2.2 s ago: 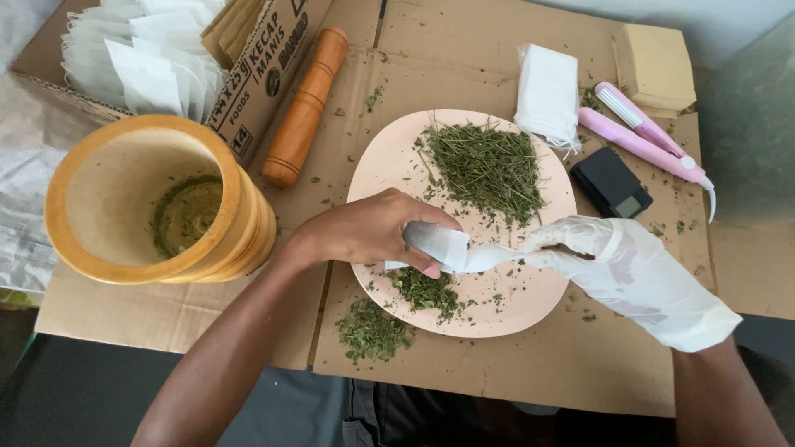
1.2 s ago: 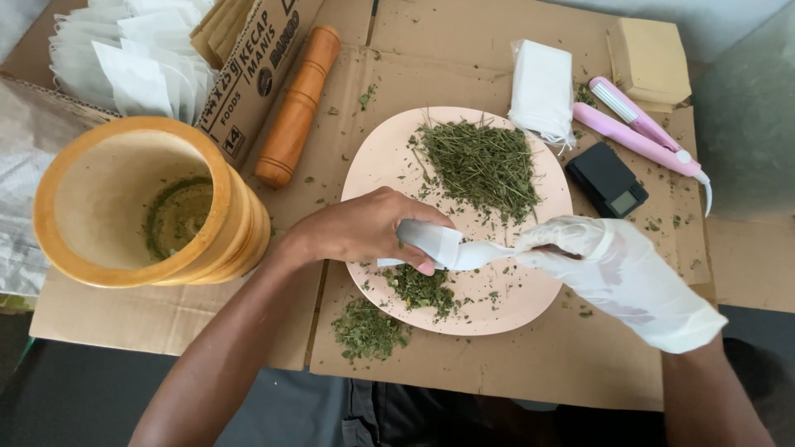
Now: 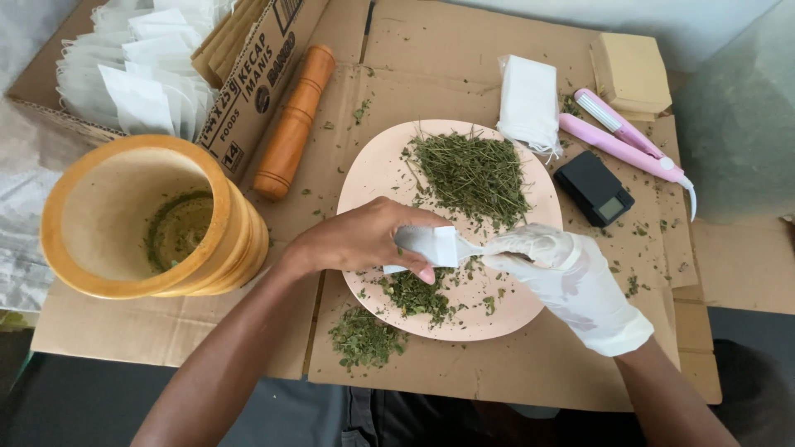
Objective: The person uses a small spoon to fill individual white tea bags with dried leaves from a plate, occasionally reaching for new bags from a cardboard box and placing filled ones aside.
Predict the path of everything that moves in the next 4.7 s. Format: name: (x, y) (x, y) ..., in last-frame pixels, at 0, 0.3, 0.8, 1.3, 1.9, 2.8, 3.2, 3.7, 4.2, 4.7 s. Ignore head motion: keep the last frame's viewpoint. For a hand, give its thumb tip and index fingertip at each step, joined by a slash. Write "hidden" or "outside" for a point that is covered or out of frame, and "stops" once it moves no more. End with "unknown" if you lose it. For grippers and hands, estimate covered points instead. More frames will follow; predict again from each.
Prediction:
white plastic spoon: (472, 250) (491, 254) (503, 264) (493, 258) (491, 253) (558, 240) (514, 257) (521, 237) (478, 256) (482, 257)
white tea bag with dried leaves: (425, 246) (426, 247) (420, 246) (420, 247) (423, 245) (418, 208) (423, 208) (420, 200) (440, 197) (457, 191)
left hand: (426, 283)/(453, 235) (425, 274)/(450, 228) (426, 271)/(447, 231) (425, 269)/(449, 232) (431, 269)/(451, 230) (432, 223)/(436, 186) (434, 224)/(440, 187) (435, 218)/(441, 184) (444, 199)/(460, 188) (440, 202)/(440, 204)
right hand: (491, 264)/(493, 240) (520, 276)/(509, 255) (530, 276)/(517, 267) (514, 279)/(506, 256) (509, 275)/(505, 252) (576, 250)/(574, 253) (532, 265)/(525, 267) (540, 253)/(537, 239) (468, 259)/(475, 211) (477, 178)/(478, 163)

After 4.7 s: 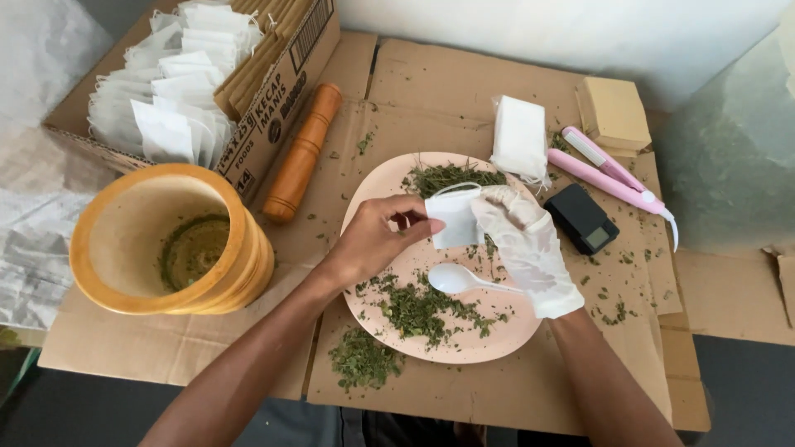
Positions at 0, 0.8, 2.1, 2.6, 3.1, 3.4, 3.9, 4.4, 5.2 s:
white tea bag with dried leaves: (453, 220) (448, 212) (460, 218) (463, 222) (463, 219) (472, 210) (473, 208) (473, 209) (467, 215)
left hand: (437, 229)/(437, 231) (433, 220)/(438, 214) (441, 233)/(439, 232) (442, 236)/(444, 233) (442, 237)/(443, 238) (417, 222)/(406, 219) (415, 224)/(403, 227) (409, 225)/(391, 221) (435, 234)/(442, 223)
right hand: (472, 208)/(473, 195) (452, 238)/(460, 221) (438, 234)/(452, 212) (435, 234)/(453, 210) (431, 232)/(453, 208) (450, 235)/(465, 214) (447, 225)/(460, 209) (456, 228)/(467, 206) (464, 224)/(473, 196)

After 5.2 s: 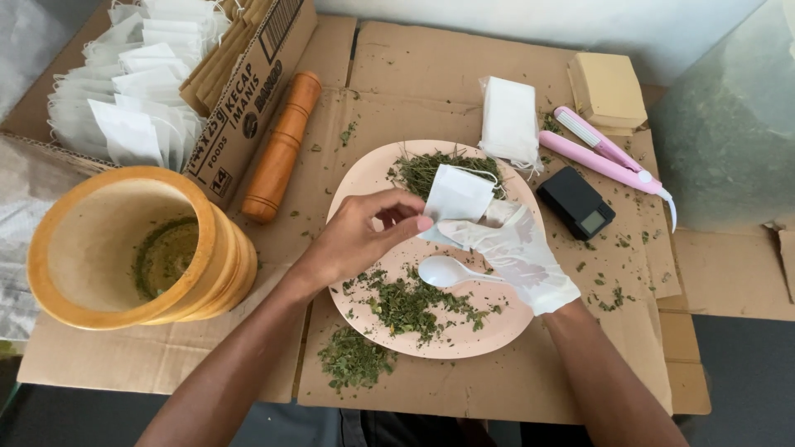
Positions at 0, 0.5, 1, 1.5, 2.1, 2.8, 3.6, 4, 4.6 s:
white tea bag with dried leaves: (456, 205) (448, 227) (438, 222) (432, 220) (437, 233) (440, 234) (448, 236) (459, 225) (579, 171)
left hand: (422, 226)/(430, 214) (422, 245)/(430, 243) (420, 223)/(420, 231) (416, 219)/(416, 227) (420, 222)/(424, 220) (423, 224)/(427, 228) (426, 224)/(435, 223) (449, 252)/(454, 208) (553, 176)/(564, 151)
right hand: (454, 213)/(462, 184) (464, 202)/(467, 189) (591, 192)/(603, 172) (600, 202)/(607, 189) (449, 225)/(447, 189) (454, 236)/(451, 205) (454, 238)/(454, 213) (461, 219)/(463, 196) (593, 170)/(612, 154)

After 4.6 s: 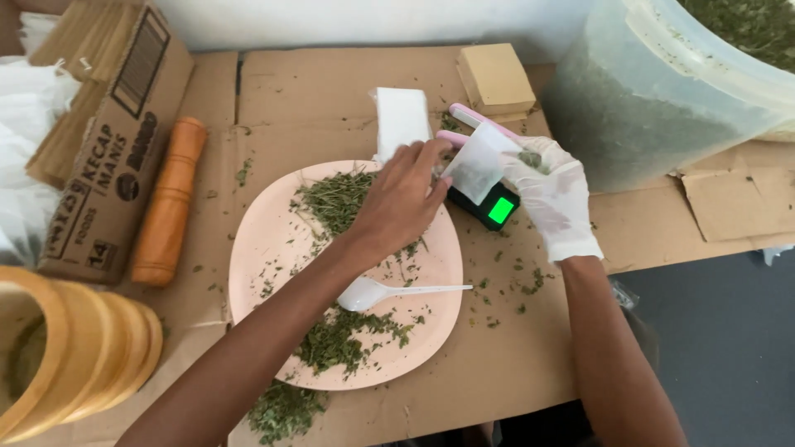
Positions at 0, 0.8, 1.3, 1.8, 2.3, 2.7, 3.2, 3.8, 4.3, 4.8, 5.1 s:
white tea bag with dried leaves: (478, 164) (480, 169) (477, 169) (426, 202) (331, 204) (48, 181) outside outside (5, 163) (290, 162) (292, 159)
left hand: (446, 177)/(452, 150) (460, 182)/(470, 164) (456, 190)/(461, 168) (437, 237)/(405, 171) (328, 220)/(337, 191) outside outside outside (40, 181)/(71, 139) (273, 154)/(281, 151) (273, 165)/(276, 154)
right hand: (489, 161)/(505, 142) (506, 162)/(530, 151) (500, 161)/(517, 137) (452, 187)/(470, 149) (339, 210)/(336, 190) (98, 190)/(117, 172) outside outside/(7, 219) (121, 187)/(125, 170) (352, 174)/(344, 148) (306, 177)/(314, 142)

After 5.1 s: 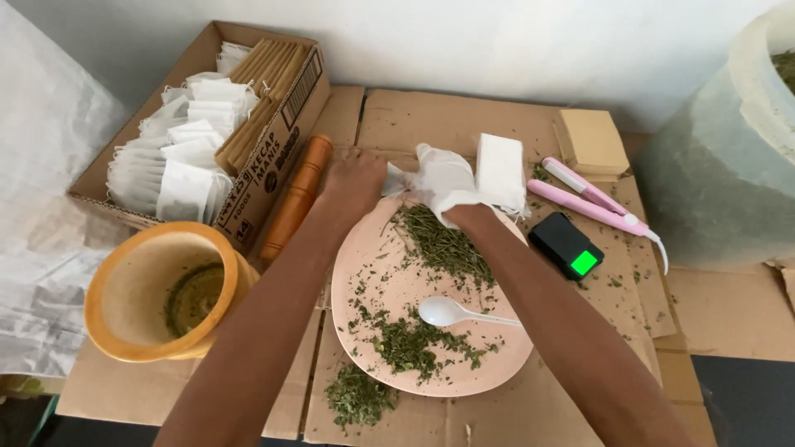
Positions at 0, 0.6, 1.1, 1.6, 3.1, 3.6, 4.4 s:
white tea bag with dried leaves: (395, 180) (322, 146) (171, 157) (166, 191) (184, 200) stops
left hand: (373, 182)/(377, 173) (313, 148)/(317, 141) (157, 173)/(157, 151) (170, 216)/(181, 183) (476, 191)/(475, 170) (492, 182)/(493, 179) (500, 197)/(511, 181)
right hand: (405, 197)/(416, 169) (335, 160)/(340, 112) (196, 170)/(197, 146) (188, 214)/(204, 198) (495, 193)/(502, 177) (510, 205)/(508, 187) (513, 198)/(517, 191)

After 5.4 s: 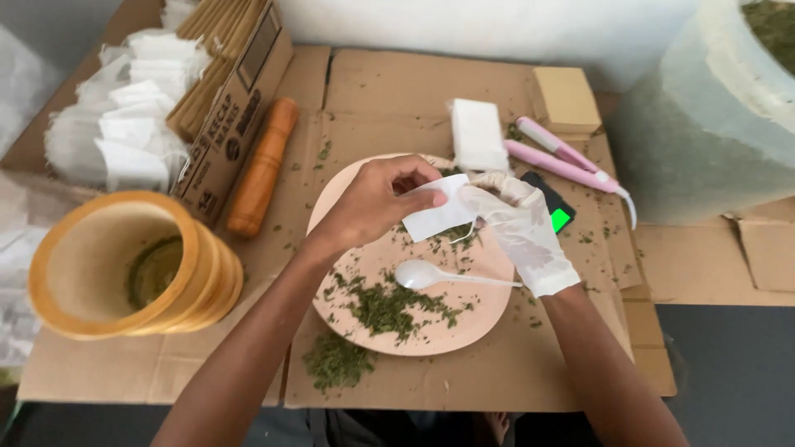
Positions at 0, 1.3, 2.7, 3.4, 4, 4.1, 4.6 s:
empty white tea bag: (439, 207) (402, 233) (401, 226) (398, 234) (410, 255) stops
left hand: (444, 203)/(443, 188) (410, 216)/(415, 202) (416, 221)/(425, 213) (413, 224)/(427, 214) (425, 238)/(434, 231) (426, 239)/(434, 231) (416, 232)/(430, 209)
right hand: (461, 196)/(465, 186) (445, 220)/(439, 217) (447, 216)/(439, 202) (468, 244)/(463, 232) (483, 267)/(480, 254) (481, 268)/(478, 255) (445, 255)/(443, 239)

